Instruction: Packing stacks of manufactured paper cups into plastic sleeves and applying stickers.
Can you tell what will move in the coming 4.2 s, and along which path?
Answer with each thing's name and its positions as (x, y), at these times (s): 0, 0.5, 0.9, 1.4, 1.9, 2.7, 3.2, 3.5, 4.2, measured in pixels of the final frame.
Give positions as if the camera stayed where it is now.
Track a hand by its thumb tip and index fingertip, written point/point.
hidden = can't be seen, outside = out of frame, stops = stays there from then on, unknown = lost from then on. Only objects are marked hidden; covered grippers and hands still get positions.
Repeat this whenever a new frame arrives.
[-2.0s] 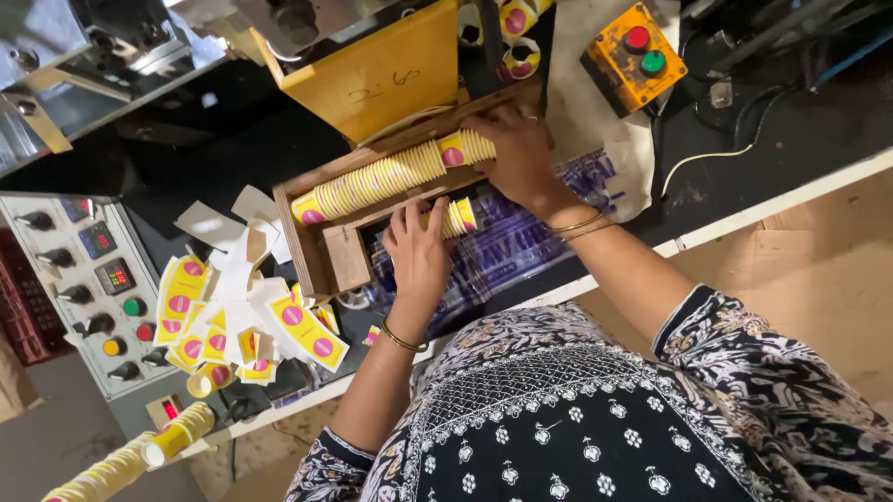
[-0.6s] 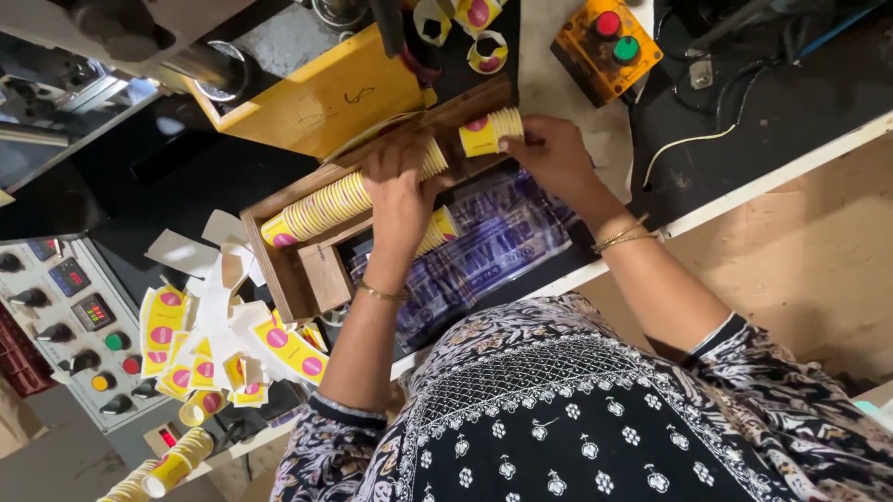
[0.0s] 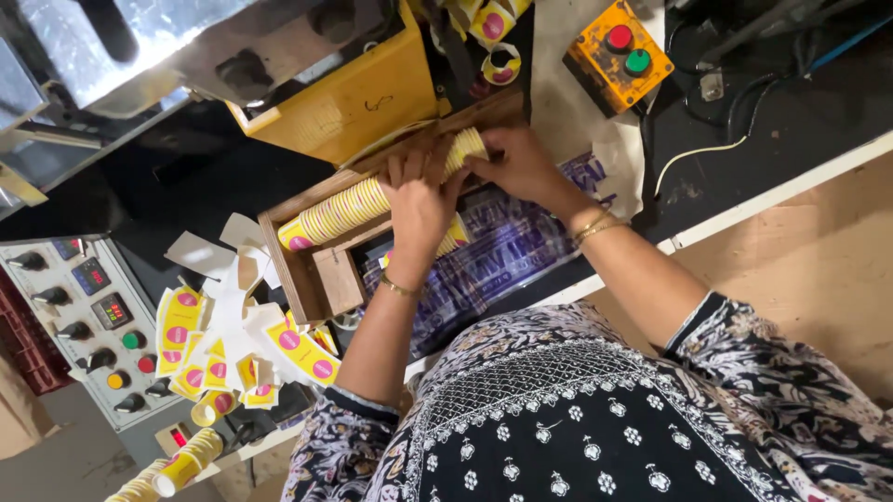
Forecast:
small bunch of yellow paper cups: (466, 149) (482, 222) hidden hidden hidden hidden hidden hidden hidden
clear plastic sleeve with purple print: hidden hidden hidden (474, 279) (482, 265) (509, 325) (478, 264) (542, 318) (522, 315)
left hand: (466, 172)/(448, 135) (414, 274)/(405, 238) (429, 285)/(426, 259) (435, 291)/(443, 285) (379, 274)/(383, 268) (478, 297)/(463, 242) (365, 262)/(366, 247) (416, 317)/(364, 236) (374, 305)/(381, 293)
right hand: (468, 161)/(472, 149) (486, 234)/(501, 229) (478, 226)/(495, 192) (485, 299)/(472, 264) (560, 182)/(556, 175) (494, 279)/(507, 268) (618, 254)/(646, 235) (575, 300)/(577, 285) (610, 291)/(610, 275)

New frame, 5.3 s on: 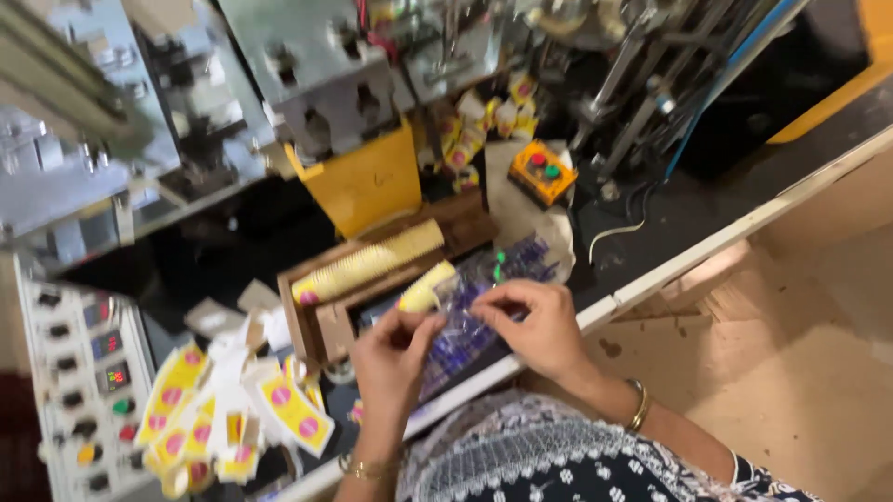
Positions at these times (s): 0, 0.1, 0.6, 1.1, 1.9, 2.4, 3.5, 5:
long stack of yellow paper cups: (368, 264) (368, 264) (368, 264) (368, 264) (358, 266) (361, 271) (507, 327) (613, 323)
clear plastic sleeve with purple print: (463, 310) (471, 315) (503, 331) (476, 246) (480, 303) (496, 311) (546, 172) (592, 126)
left hand: (436, 319)/(430, 324) (458, 316)/(441, 287) (488, 332)/(488, 311) (551, 364)/(544, 322) (307, 304)/(302, 275) (303, 303)/(299, 281) (511, 196)/(516, 163) (618, 220)/(558, 147)
right hand: (477, 309)/(480, 301) (486, 305)/(485, 284) (504, 311)/(500, 297) (569, 256)/(559, 252) (433, 258)/(436, 262) (468, 258)/(470, 263) (539, 142)/(562, 145) (599, 95)/(624, 97)

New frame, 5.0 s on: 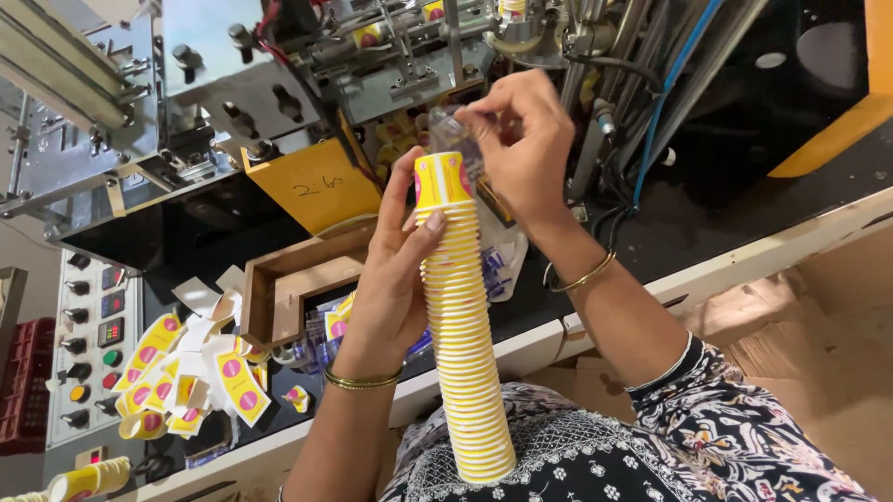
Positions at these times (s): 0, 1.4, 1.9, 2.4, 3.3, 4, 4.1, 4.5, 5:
long stack of yellow paper cups: (459, 321) (440, 370) (385, 463) outside outside outside outside outside outside
clear plastic sleeve with purple print: (453, 135) (439, 362) (413, 432) outside outside outside outside outside outside
left hand: (441, 219)/(417, 152) (451, 481)/(429, 477) (407, 429)/(382, 435) outside outside outside outside outside outside
right hand: (459, 107)/(481, 109) (522, 463)/(523, 454) (436, 437)/(457, 430) (377, 466)/(380, 455) outside outside outside outside outside

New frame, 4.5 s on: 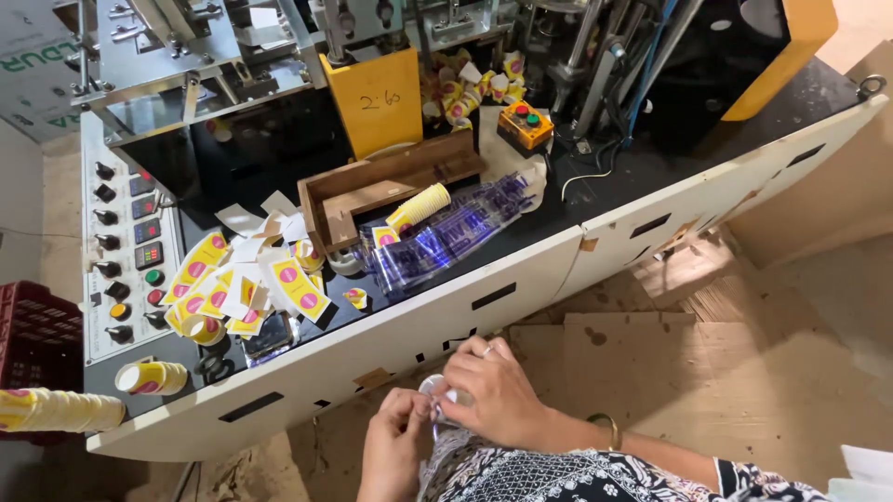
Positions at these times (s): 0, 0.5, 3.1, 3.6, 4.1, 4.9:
long stack of yellow paper cups: (437, 395) (414, 402) hidden hidden hidden hidden
clear plastic sleeve with purple print: (437, 397) (414, 405) hidden hidden hidden hidden
tall stack of yellow paper cups: hidden hidden outside outside (585, 30) (386, 261)
left hand: (427, 402)/(433, 414) (374, 417)/(378, 404) outside outside (478, 90)/(477, 29) (411, 257)/(409, 229)

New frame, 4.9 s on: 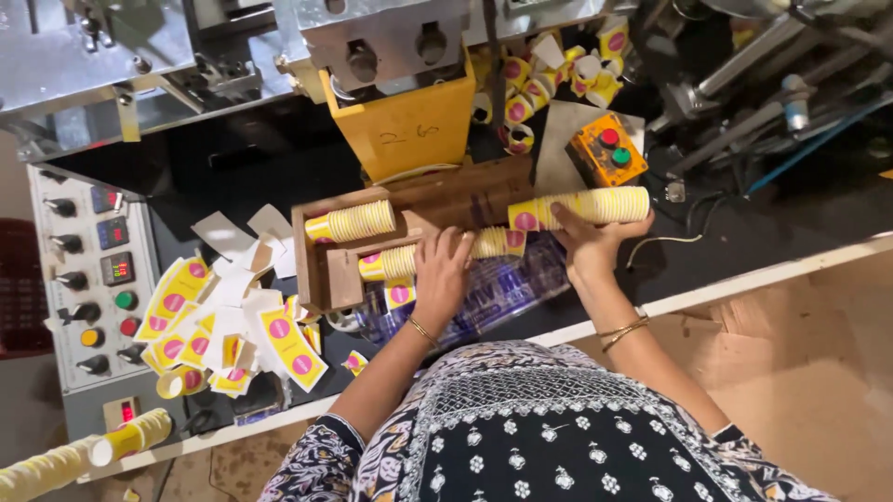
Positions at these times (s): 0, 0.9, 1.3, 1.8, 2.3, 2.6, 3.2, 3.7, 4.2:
tall stack of yellow paper cups: (435, 255) (452, 254) (452, 249) (453, 246) (453, 246) (453, 246) (462, 241) (450, 242) (450, 242)
medium stack of yellow paper cups: (579, 209) (452, 206) (448, 204) (433, 203) (430, 210) (439, 190) (445, 195) stops
small bunch of yellow paper cups: hidden hidden hidden hidden (483, 197) (561, 213) (512, 228) hidden hidden
left hand: (469, 264)/(471, 232) (408, 265)/(404, 247) (408, 256)/(408, 243) (429, 231)/(429, 217) (479, 218)/(476, 184) (435, 217)/(422, 193) (415, 276)/(418, 237) (452, 297)/(452, 293) (451, 309)/(453, 276)
right hand: (551, 206)/(622, 194) (496, 194)/(497, 199) (494, 198)/(500, 195) (482, 197)/(480, 196) (497, 201)/(501, 196) (570, 219)/(573, 213) (523, 233)/(529, 216) (518, 292)/(520, 274) (502, 312)/(497, 274)

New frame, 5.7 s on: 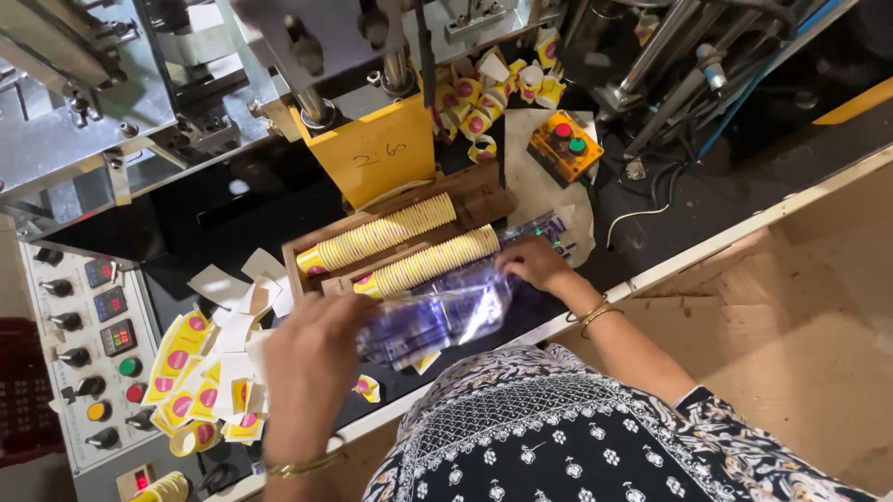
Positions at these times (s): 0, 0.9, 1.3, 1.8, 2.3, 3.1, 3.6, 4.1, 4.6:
clear plastic sleeve with purple print: (430, 315) (413, 309) (396, 306) (446, 313) (526, 351) (507, 368) (534, 389) (519, 397) (595, 330)
left hand: (368, 311)/(372, 312) (361, 332)/(349, 306) (316, 318)/(315, 313) (350, 312)/(348, 305) (436, 343)/(421, 348) (498, 387)/(484, 391) (525, 378)/(521, 370) (487, 345)/(479, 348) (465, 349)/(457, 329)
right hand: (501, 273)/(500, 267) (469, 277)/(461, 270) (479, 299)/(467, 284) (535, 327)/(527, 315) (605, 352)/(595, 341) (526, 373)/(519, 355) (544, 374)/(541, 356) (550, 384)/(547, 377) (621, 257)/(613, 249)

